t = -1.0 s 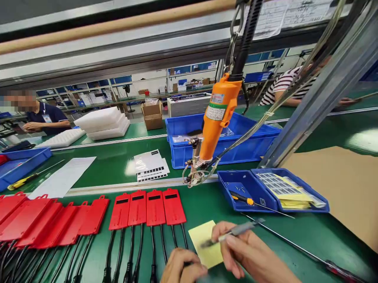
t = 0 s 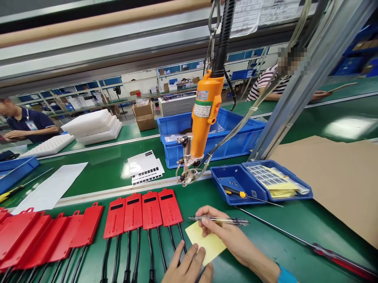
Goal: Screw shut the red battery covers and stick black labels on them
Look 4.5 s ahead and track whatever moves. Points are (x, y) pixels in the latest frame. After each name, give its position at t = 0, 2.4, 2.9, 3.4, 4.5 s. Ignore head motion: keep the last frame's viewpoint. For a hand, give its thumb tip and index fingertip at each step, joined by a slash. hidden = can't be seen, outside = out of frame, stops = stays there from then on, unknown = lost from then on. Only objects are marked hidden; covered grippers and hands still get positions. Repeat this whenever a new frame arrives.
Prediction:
clear ballpoint pen: (220, 220) (316, 206) (153, 202) (144, 187) (211, 211)
right hand: (202, 212)/(198, 218) (276, 177)/(265, 175) (148, 195)/(145, 195) (136, 182)/(136, 179) (198, 222)/(201, 224)

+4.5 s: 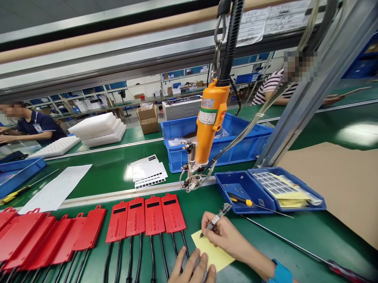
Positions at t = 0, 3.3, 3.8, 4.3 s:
clear ballpoint pen: (216, 219) hidden hidden (238, 227)
yellow note paper: (213, 249) hidden hidden (261, 236)
left hand: (213, 271)/(213, 268) (80, 191)/(75, 188) (89, 170)/(89, 164) unknown

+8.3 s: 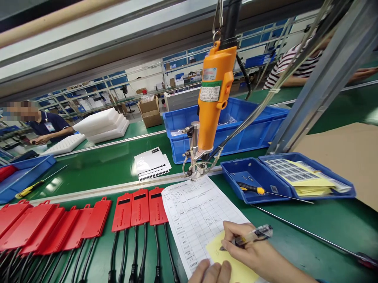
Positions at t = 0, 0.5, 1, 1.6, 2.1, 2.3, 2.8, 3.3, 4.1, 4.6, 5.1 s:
clear ballpoint pen: (248, 237) (251, 230) (246, 232) (246, 237) (246, 238) (247, 234) (246, 233) (247, 233) (248, 232) (250, 227) (250, 228)
right hand: (221, 239)/(234, 246) (222, 229)/(235, 240) (221, 233)/(234, 242) (221, 240)/(235, 247) (221, 240)/(236, 248) (221, 237)/(235, 245) (221, 233)/(234, 242) (223, 233)/(237, 242) (224, 232)/(237, 242) (222, 226)/(232, 236) (224, 229)/(235, 236)

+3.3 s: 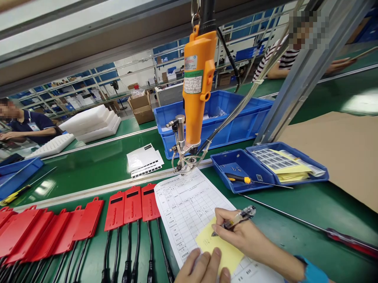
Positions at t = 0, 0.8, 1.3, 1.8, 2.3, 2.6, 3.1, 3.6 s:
right hand: (212, 223)/(225, 231) (213, 222)/(225, 230) (211, 216)/(220, 225) (213, 219)/(223, 225) (214, 224)/(228, 230) (215, 218)/(228, 225) stops

